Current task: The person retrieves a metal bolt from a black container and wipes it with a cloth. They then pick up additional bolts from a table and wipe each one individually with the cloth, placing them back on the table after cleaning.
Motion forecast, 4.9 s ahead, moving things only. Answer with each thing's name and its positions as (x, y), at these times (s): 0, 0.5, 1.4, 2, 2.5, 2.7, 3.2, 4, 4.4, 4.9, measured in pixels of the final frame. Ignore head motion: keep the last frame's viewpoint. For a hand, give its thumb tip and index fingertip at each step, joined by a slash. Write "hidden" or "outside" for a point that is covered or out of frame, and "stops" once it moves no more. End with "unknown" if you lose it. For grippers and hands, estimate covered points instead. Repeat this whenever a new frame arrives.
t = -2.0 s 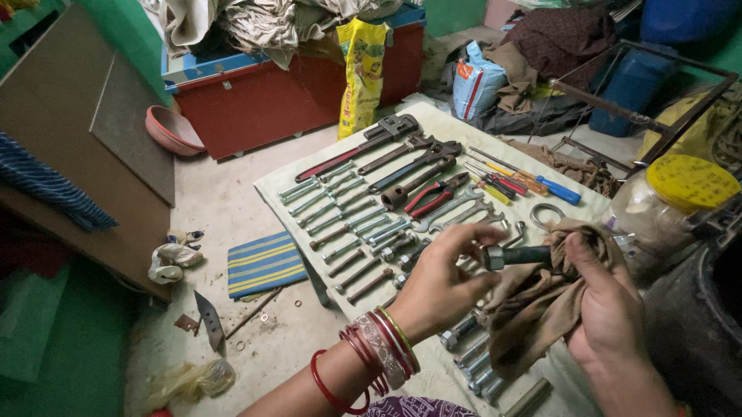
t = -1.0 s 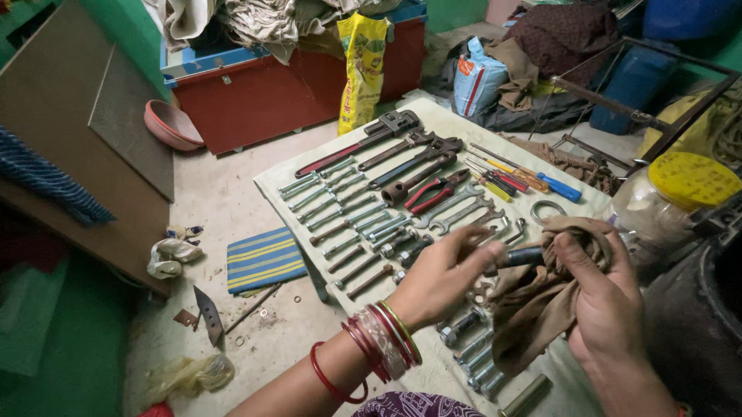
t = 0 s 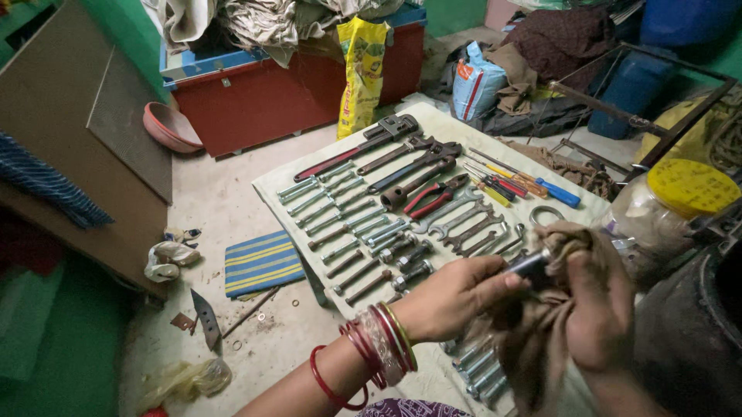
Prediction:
large dark bolt with silver nut: (525, 266) (504, 255) (430, 223) (422, 202) (434, 203) (435, 203) (443, 209) (443, 196) (448, 208) (455, 219)
brown wiping cloth: (540, 319) (533, 310) (475, 259) (463, 243) (461, 275) (483, 241) (467, 268) (491, 257) (468, 234) (474, 237)
left hand: (520, 280)/(510, 296) (487, 265)/(505, 282) (441, 226)/(455, 227) (427, 204)/(443, 200) (437, 207)/(454, 204) (438, 208)/(455, 205) (419, 193)/(439, 197) (421, 203)/(436, 185) (426, 204)/(444, 193) (447, 222)/(447, 238)
right hand: (585, 252)/(555, 240) (566, 237)/(532, 234) (448, 256)/(464, 229) (445, 243)/(467, 211) (478, 219)/(470, 218) (459, 232)/(473, 220) (473, 219)/(468, 235) (520, 187)/(506, 202) (464, 204)/(468, 186) (468, 202)/(472, 204)

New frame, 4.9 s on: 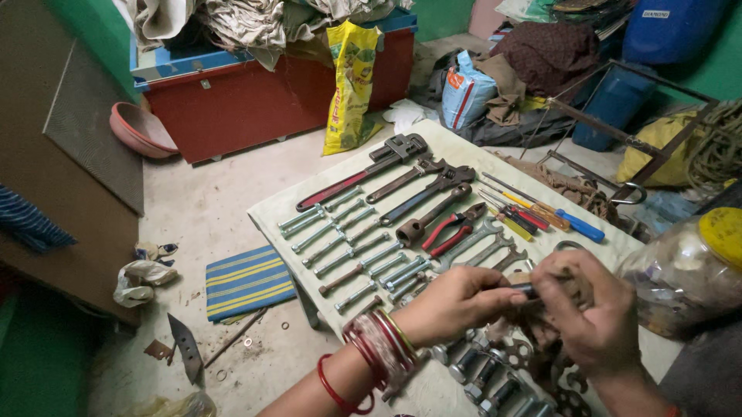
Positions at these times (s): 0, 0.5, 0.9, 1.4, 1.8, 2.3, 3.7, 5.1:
large dark bolt with silver nut: (524, 291) (523, 294) (523, 293) (530, 294) (497, 274) (511, 279) (523, 309) outside
brown wiping cloth: (551, 315) (550, 364) (546, 298) (553, 359) (557, 311) (542, 269) (545, 351) outside
left hand: (519, 297)/(510, 309) (519, 312)/(500, 291) (518, 290)/(522, 306) (525, 312)/(510, 291) (475, 262)/(488, 288) (497, 281)/(523, 272) (512, 314)/(534, 301) (609, 407)/(584, 415)
right hand: (542, 273)/(542, 272) (541, 265)/(527, 276) (538, 273)/(545, 260) (562, 258)/(536, 283) (611, 269)/(569, 249) (530, 278)/(536, 254) (543, 326)/(550, 309) (652, 377)/(625, 377)

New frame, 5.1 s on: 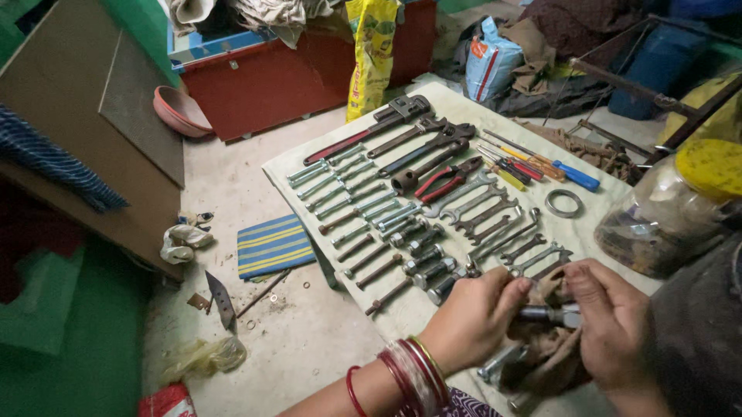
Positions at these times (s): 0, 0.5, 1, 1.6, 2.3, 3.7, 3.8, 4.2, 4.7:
large dark bolt with silver nut: (538, 314) (533, 322) (510, 305) (469, 276) (483, 260) (502, 286) (525, 290) (542, 314) (543, 310)
brown wiping cloth: (550, 345) (537, 360) (528, 362) (540, 339) (510, 318) (550, 303) (541, 318) (538, 350) (534, 356)
left hand: (527, 289)/(515, 305) (523, 284)/(508, 309) (510, 258)/(488, 252) (462, 264)/(481, 274) (476, 259)/(498, 245) (497, 282)/(514, 272) (520, 295)/(527, 287) (544, 330)/(544, 302) (534, 320)/(538, 298)
right hand: (576, 271)/(558, 277) (572, 285)/(544, 293) (531, 301)/(517, 283) (562, 287)/(546, 270) (510, 293)/(502, 275) (564, 281)/(563, 256) (550, 280)/(542, 258) (575, 265)/(542, 264) (576, 266)/(542, 262)

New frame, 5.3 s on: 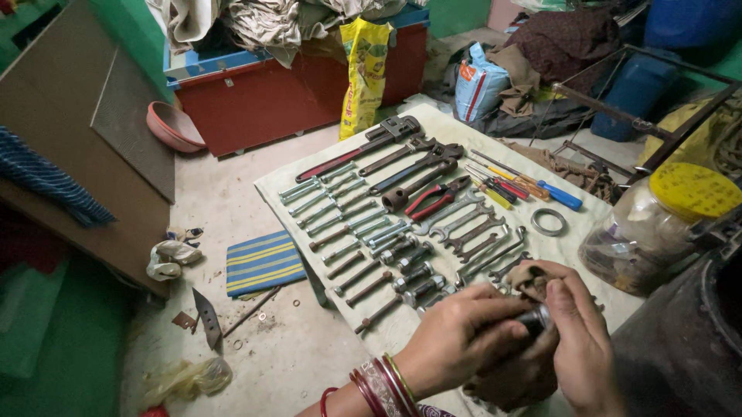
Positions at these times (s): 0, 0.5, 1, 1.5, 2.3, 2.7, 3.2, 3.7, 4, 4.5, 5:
large dark bolt with silver nut: (527, 323) (527, 322) (469, 272) (480, 272) (452, 235) (445, 229) (432, 217) (472, 253) (453, 218) (441, 238) (435, 233)
brown wiping cloth: (522, 365) (523, 355) (509, 337) (508, 308) (466, 267) (459, 258) (448, 289) (473, 286) (461, 248) (483, 240) (453, 250)
left hand: (519, 330)/(525, 307) (518, 325)/(527, 305) (466, 270)/(474, 255) (467, 261)/(488, 247) (442, 231)/(461, 216) (436, 220)/(457, 210) (429, 212)/(444, 198) (455, 248)/(469, 242) (447, 217)/(461, 209) (437, 227)/(450, 218) (430, 218)/(449, 217)
right hand: (562, 280)/(531, 267) (561, 273)/(528, 260) (529, 294)/(523, 264) (499, 279)/(511, 255) (461, 242)/(463, 228) (458, 233)/(464, 221) (463, 250)/(460, 233) (499, 206)/(481, 218) (479, 216)/(484, 197) (502, 215)/(515, 199) (445, 236)/(447, 217)

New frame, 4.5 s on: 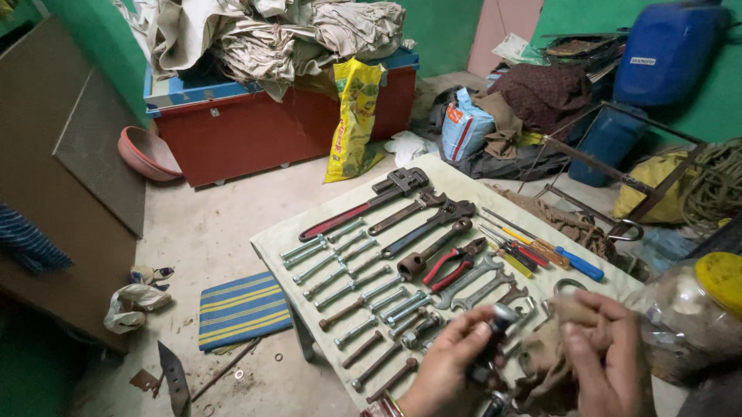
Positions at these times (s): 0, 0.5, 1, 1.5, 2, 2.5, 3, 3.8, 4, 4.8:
large dark bolt with silver nut: (490, 342) (487, 339) (485, 332) (480, 323) (494, 328) (521, 347) (539, 387) hidden hidden outside
brown wiping cloth: (550, 357) (513, 366) (512, 380) (497, 375) (510, 379) (560, 366) (582, 398) outside outside outside
left hand: (486, 329)/(498, 316) (478, 319)/(501, 319) (472, 309)/(493, 307) (472, 308)/(490, 312) (484, 307)/(514, 306) (519, 324)/(524, 333) (529, 350)/(535, 394) outside outside (607, 413)/outside
right hand: (574, 330)/(584, 309) (501, 346)/(502, 322) (509, 354)/(500, 335) (486, 372)/(490, 347) (488, 383)/(504, 347) (554, 408)/(551, 364) outside/(578, 393) (645, 416)/(637, 407) outside/(588, 403) outside/(644, 412)

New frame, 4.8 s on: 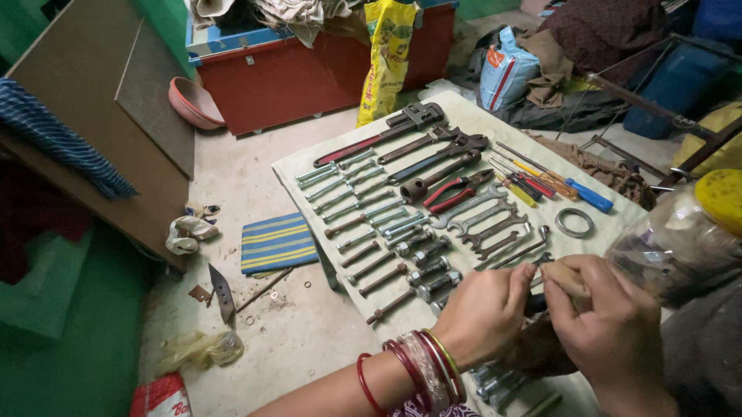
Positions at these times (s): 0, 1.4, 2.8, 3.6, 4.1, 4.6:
large dark bolt with silver nut: (536, 303) (515, 335) (508, 263) (494, 231) (493, 243) (485, 244)
brown wiping cloth: (541, 334) (551, 305) (550, 245) (544, 217) (509, 253) (515, 230)
left hand: (530, 268)/(516, 303) (502, 304)/(514, 301) (501, 253)/(497, 216) (475, 201)/(472, 230) (478, 209)/(462, 216) (475, 220)/(459, 249)
right hand: (550, 277)/(562, 267) (575, 318)/(566, 261) (543, 249)/(534, 241) (535, 213)/(537, 202) (523, 230)/(508, 227) (507, 214)/(499, 216)

